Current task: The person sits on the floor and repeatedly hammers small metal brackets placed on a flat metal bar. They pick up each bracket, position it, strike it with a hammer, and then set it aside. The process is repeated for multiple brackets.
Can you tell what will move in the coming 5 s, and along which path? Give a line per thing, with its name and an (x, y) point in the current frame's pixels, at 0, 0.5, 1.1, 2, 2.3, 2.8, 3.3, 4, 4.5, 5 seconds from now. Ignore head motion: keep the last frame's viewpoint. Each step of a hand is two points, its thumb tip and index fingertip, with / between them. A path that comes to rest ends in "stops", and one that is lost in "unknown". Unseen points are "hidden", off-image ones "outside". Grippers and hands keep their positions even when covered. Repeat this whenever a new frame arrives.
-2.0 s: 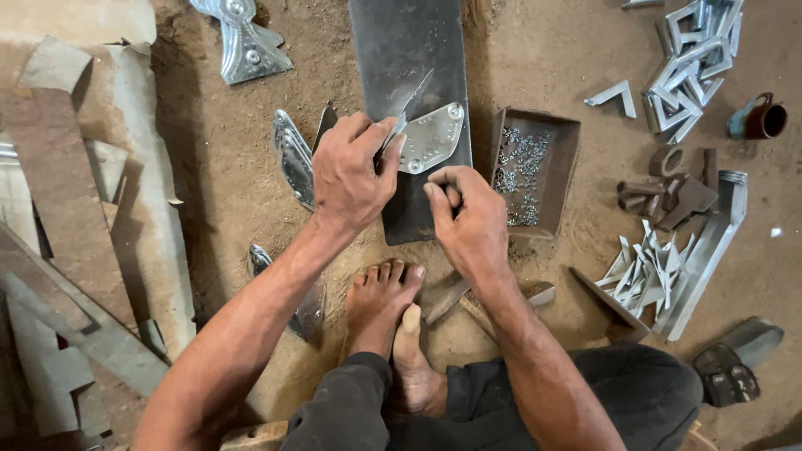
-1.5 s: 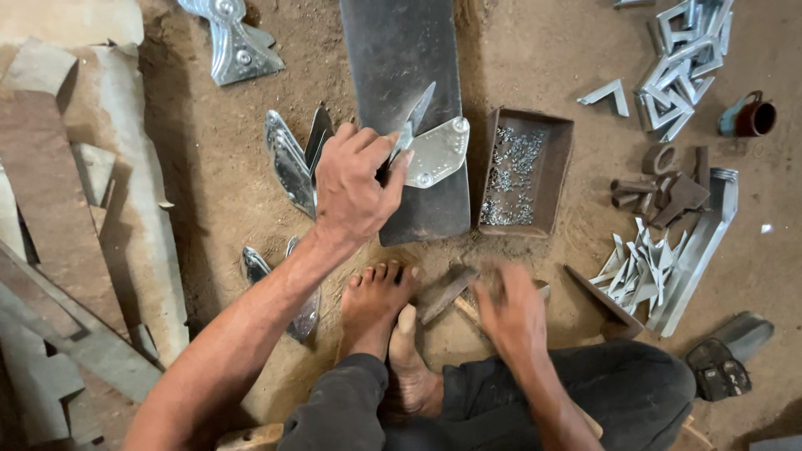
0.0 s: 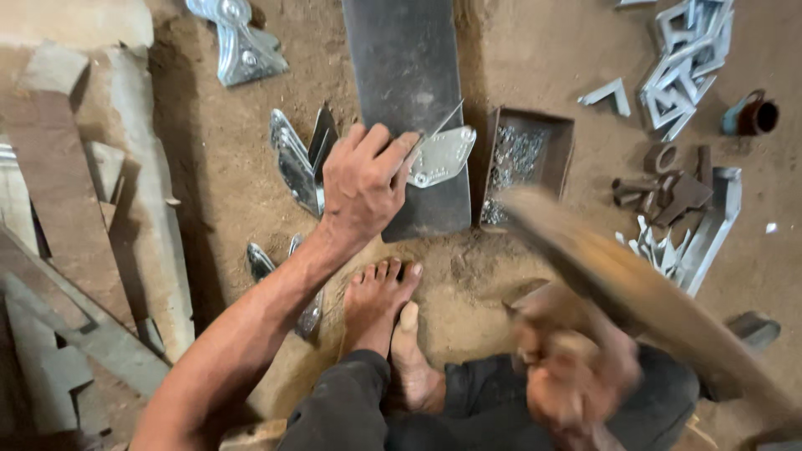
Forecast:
wooden-handled hammer: (601, 294) (492, 321) (473, 303) (502, 267) (513, 274) (620, 350) (493, 322) (456, 286) (497, 280) (508, 277)
shiny metal corner bracket: (437, 152) (414, 160) (366, 149) (394, 169) (393, 168) (387, 163) (410, 152) (385, 156) (403, 175) (402, 177)
left hand: (411, 158)/(413, 136) (400, 159)/(375, 128) (363, 155)/(364, 153) (383, 168)/(373, 178) (383, 168)/(377, 173) (378, 164)/(373, 166) (385, 163)/(357, 102) (376, 167)/(371, 176) (387, 182)/(375, 193) (388, 181)/(376, 189)
right hand: (538, 335)/(524, 314) (525, 316)/(519, 311) (414, 219)/(436, 205) (503, 312)/(513, 305) (497, 302)/(506, 305) (536, 351)/(535, 329) (535, 313)/(529, 304) (445, 252)/(465, 230) (502, 331)/(515, 332) (501, 311)/(509, 303)

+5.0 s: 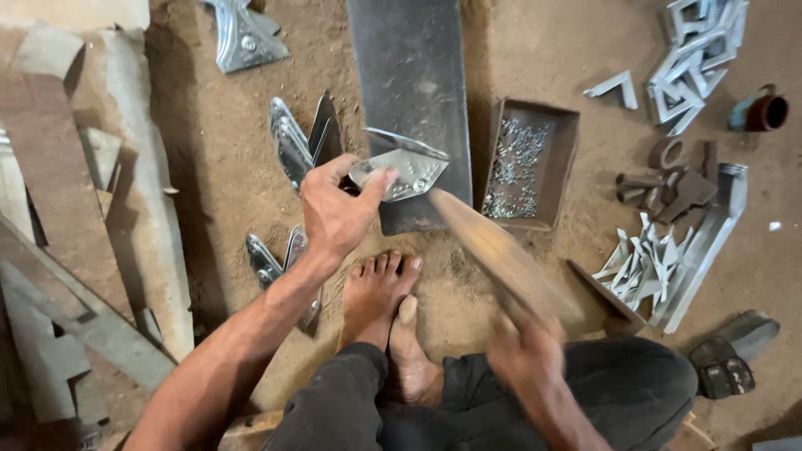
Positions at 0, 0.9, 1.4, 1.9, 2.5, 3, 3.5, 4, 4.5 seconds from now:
wooden-handled hammer: (508, 269) (497, 312) (473, 318) (473, 318) (506, 301) (475, 244) (497, 269) (481, 244) (458, 223)
shiny metal corner bracket: (402, 167) (383, 136) (285, 263) stops
shiny metal corner bracket: (305, 138) (305, 138) (305, 138) (274, 177) (431, 149) (432, 158) (428, 163) (430, 163) (426, 151)
left hand: (388, 171)/(375, 179) (382, 190)/(361, 167) (316, 233)/(290, 167) (263, 192)/(258, 167) (399, 167)/(393, 151) (398, 174)/(403, 153) (399, 175)/(406, 149) (399, 168)/(402, 151) (394, 157)/(402, 140)
right hand: (499, 303)/(507, 296) (516, 328)/(516, 330) (497, 297)/(495, 287) (445, 224)/(451, 205) (494, 337)/(505, 327) (490, 307)/(498, 304) (487, 297)/(499, 289) (490, 295)/(501, 298) (478, 298)/(491, 299)

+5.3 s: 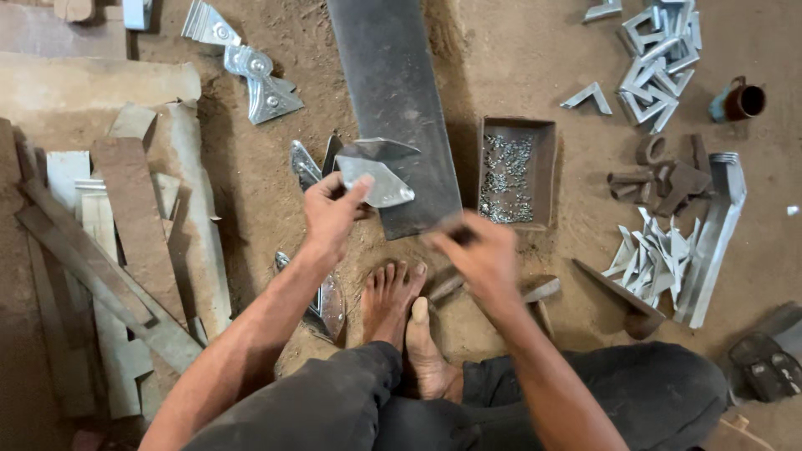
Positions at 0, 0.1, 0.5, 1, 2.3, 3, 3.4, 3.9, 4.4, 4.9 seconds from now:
wooden-handled hammer: (451, 288) (451, 288) (487, 306) (461, 240) (501, 332) (474, 288) (487, 263) (472, 243) (475, 247) (458, 235)
left hand: (368, 175)/(368, 176) (366, 170)/(368, 169) (378, 180)/(378, 179) (381, 180)/(378, 188) (389, 162)/(336, 118) (380, 182)/(380, 183) (382, 190)/(376, 194) (382, 192)/(375, 193) stops
right hand: (437, 246)/(447, 240) (419, 228)/(434, 213) (480, 322)/(501, 317) (490, 301)/(503, 304) (536, 288)/(532, 280) (472, 278)/(483, 258) (496, 313)/(506, 300) (485, 287)/(496, 286) (485, 287)/(498, 290) (475, 281)/(493, 283)

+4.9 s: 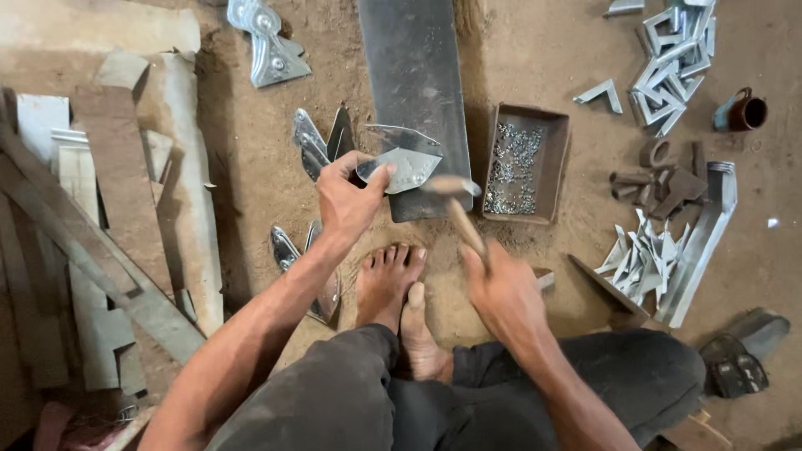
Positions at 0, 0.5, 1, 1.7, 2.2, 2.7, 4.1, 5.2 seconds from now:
wooden-handled hammer: (462, 222) (485, 294) (485, 294) (485, 294) (483, 287) (496, 262) (486, 319) (497, 289)
shiny metal corner bracket: (403, 160) (349, 261) (324, 276) (317, 283) stops
shiny metal corner bracket: (322, 140) (322, 140) (322, 140) (319, 161) (423, 134) (436, 164) (418, 147) (393, 148)
left hand: (390, 167)/(380, 165) (342, 240)/(314, 235) (319, 268)/(304, 246) (295, 178)/(296, 157) (393, 142)/(383, 130) (411, 175)/(411, 157) (409, 162)/(392, 158) (379, 157)/(382, 158)
right hand: (477, 269)/(493, 272) (501, 206)/(515, 196) (514, 174)/(508, 173) (451, 200)/(441, 185) (477, 305)/(501, 303) (501, 303)/(508, 298) (515, 272)/(508, 268) (499, 318)/(515, 310)

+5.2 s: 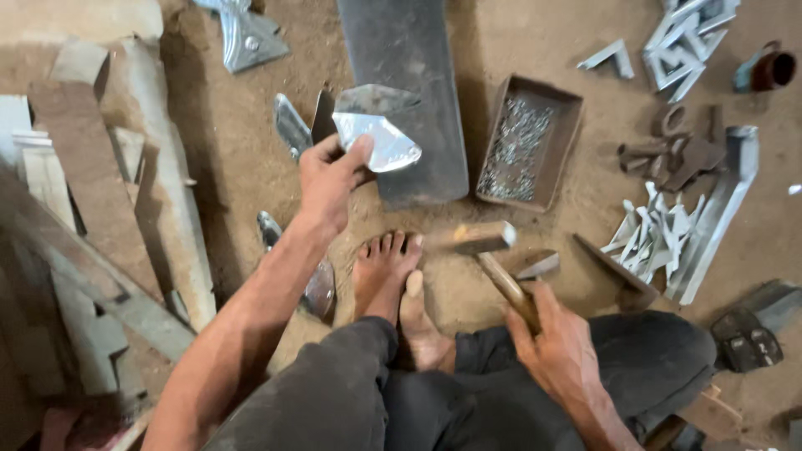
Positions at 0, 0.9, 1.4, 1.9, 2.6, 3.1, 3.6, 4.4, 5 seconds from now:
wooden-handled hammer: (497, 273) (485, 219) (498, 239) (500, 268) (560, 315) (484, 283) (482, 280) (491, 234) (571, 278)
shiny metal corner bracket: (376, 129) (390, 134) (384, 133) (379, 112) (382, 126) (393, 149) (392, 153) (394, 154) (392, 146)
left hand: (367, 139)/(371, 139) (378, 142)/(375, 146) (373, 138)/(371, 142) (370, 135)/(347, 101) (363, 141)/(363, 146) (381, 161)/(377, 170) (379, 165)/(370, 172) (380, 166)/(366, 172) (378, 157)/(370, 166)
right hand: (500, 302)/(517, 293) (495, 268)/(509, 270) (493, 270)/(512, 271) (512, 290)/(525, 290) (427, 204)/(437, 189) (482, 265)/(494, 260) (501, 300)/(509, 283) (479, 263)/(490, 257) (477, 263)/(483, 256)

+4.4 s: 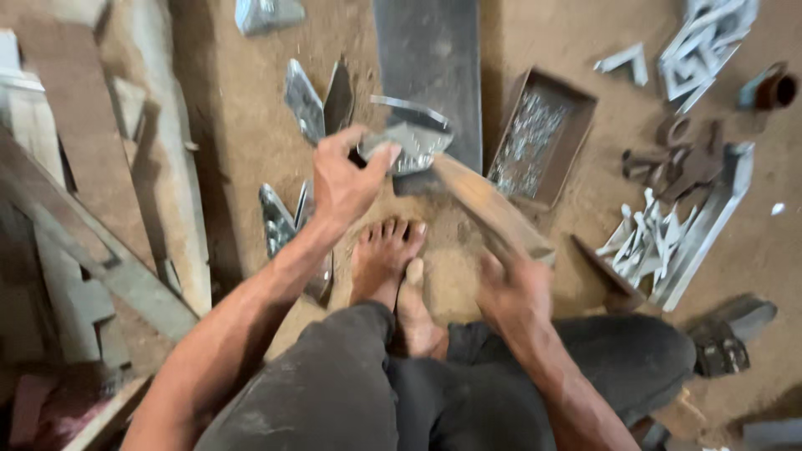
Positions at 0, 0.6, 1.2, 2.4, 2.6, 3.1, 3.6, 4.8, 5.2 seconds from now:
wooden-handled hammer: (501, 225) (571, 276) (480, 285) (480, 285) (480, 285) (480, 285) (480, 285) (480, 285) (503, 270)
shiny metal corner bracket: (410, 135) (410, 127) (312, 232) (288, 206) stops
shiny metal corner bracket: (317, 100) (317, 100) (317, 100) (311, 88) (329, 68) (321, 93) (310, 80) (442, 111) (441, 127)
left hand: (391, 147)/(375, 152) (390, 137)/(380, 146) (410, 228)/(407, 213) (325, 144)/(315, 58) (345, 108)/(325, 71) (326, 163)/(319, 67) (308, 133)/(293, 54) (422, 121)/(416, 105) (416, 134)/(414, 110)
right hand: (482, 254)/(493, 249) (477, 254)/(483, 248) (524, 284)/(519, 274) (431, 216)/(434, 211) (519, 239)/(518, 233) (524, 266)/(524, 257) (526, 265)/(519, 268) (469, 224)/(484, 204) (494, 294)/(508, 283)

